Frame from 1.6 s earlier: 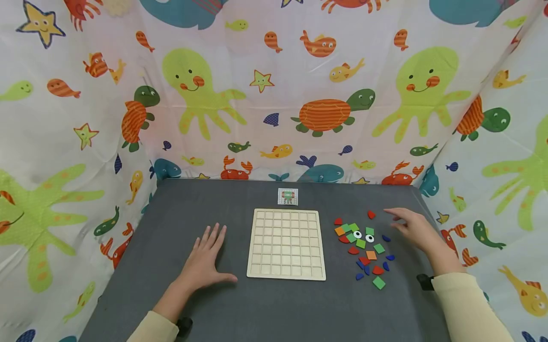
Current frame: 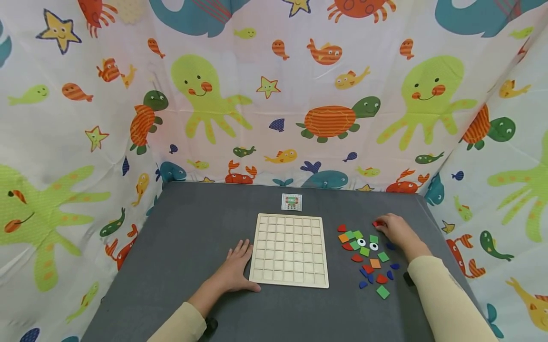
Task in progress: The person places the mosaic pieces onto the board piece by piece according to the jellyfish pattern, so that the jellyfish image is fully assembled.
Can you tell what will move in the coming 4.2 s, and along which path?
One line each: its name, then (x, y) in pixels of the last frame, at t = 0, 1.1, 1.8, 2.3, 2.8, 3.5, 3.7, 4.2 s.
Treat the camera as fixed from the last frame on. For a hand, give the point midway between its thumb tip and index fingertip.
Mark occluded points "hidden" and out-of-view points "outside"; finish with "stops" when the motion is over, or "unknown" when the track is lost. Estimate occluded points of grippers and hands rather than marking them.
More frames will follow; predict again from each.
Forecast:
red quarter-circle tile: (376, 224) (376, 226) (368, 221) (346, 221) (324, 225) (309, 229) stops
right hand: (375, 224) (374, 227) (366, 222) (345, 221) (323, 224) (307, 228) stops

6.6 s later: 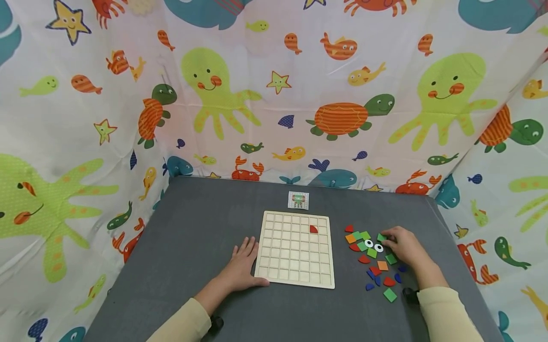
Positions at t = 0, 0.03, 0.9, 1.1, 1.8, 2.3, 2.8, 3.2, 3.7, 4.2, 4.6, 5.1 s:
green square tile: (382, 237) (382, 237) (350, 222) (341, 221) (312, 223) (305, 227) stops
right hand: (381, 238) (381, 237) (350, 222) (341, 222) (313, 223) (305, 226) (305, 228) (306, 225) (337, 223) (360, 228) (368, 232) (366, 236)

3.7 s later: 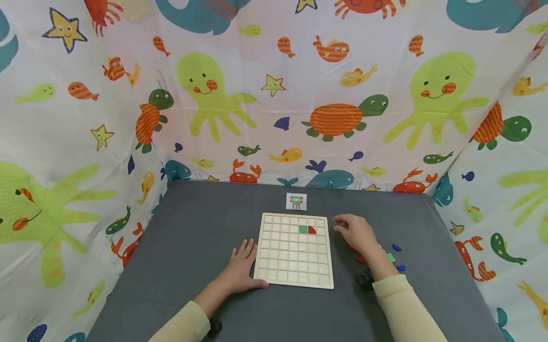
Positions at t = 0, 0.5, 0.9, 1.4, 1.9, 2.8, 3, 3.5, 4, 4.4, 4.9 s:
lime green square tile: (363, 234) (363, 234) (363, 234) (363, 235) (366, 230) (337, 222) (328, 222) (313, 222) (299, 223) (296, 228) (294, 228)
right hand: (334, 223) (358, 227) (366, 231) (363, 235) (366, 229) (338, 222) (330, 222) (314, 222) (300, 223) (296, 228) (292, 228)

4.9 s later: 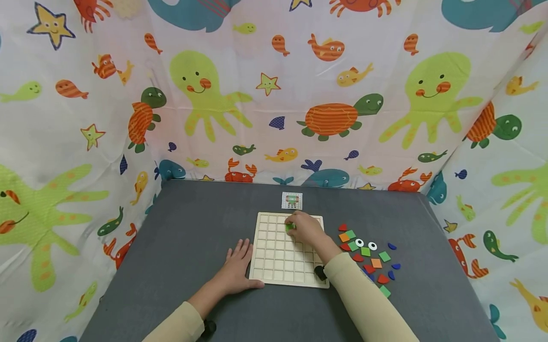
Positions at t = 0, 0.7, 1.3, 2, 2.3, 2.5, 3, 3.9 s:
green square tile: (350, 234) (350, 234) (350, 234) (350, 234) (351, 234) (350, 233) (351, 232) (330, 225)
right hand: (288, 227) (306, 222) (331, 223) (352, 230) (350, 234) (350, 233) (351, 232) (331, 223)

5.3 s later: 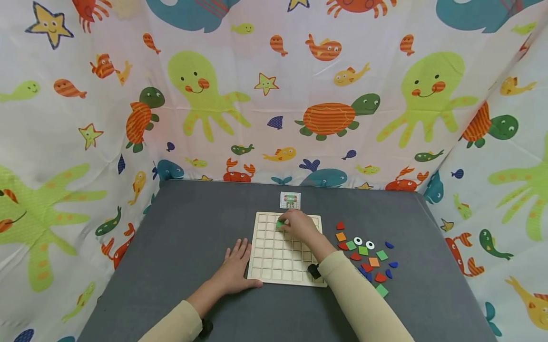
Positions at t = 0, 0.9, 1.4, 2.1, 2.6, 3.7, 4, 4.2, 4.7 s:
red quarter-circle tile: (340, 226) (340, 226) (340, 226) (340, 226) (340, 226) (314, 222) (308, 221) (304, 221) (291, 221)
right hand: (281, 224) (285, 225) (308, 221) (338, 222) (341, 225) (316, 222) (309, 221) (306, 221) (293, 221)

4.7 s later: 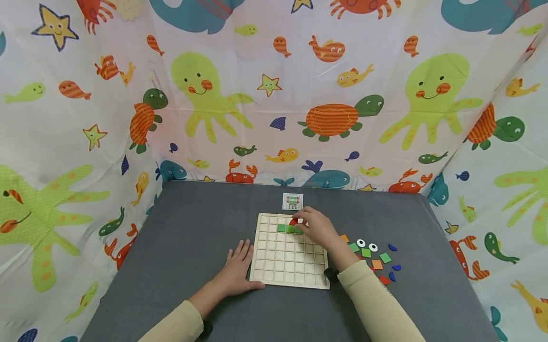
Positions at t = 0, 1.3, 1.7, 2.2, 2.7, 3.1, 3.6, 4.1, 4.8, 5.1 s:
red quarter-circle tile: (294, 222) (272, 227) stops
orange square tile: (344, 238) (344, 238) (344, 238) (344, 238) (344, 238) (344, 238) (344, 238) (343, 238) (332, 232) (320, 232)
right hand: (295, 222) (274, 227) (273, 225) (284, 223) (305, 222) (323, 225) (344, 234) (344, 237) (333, 231) (322, 233)

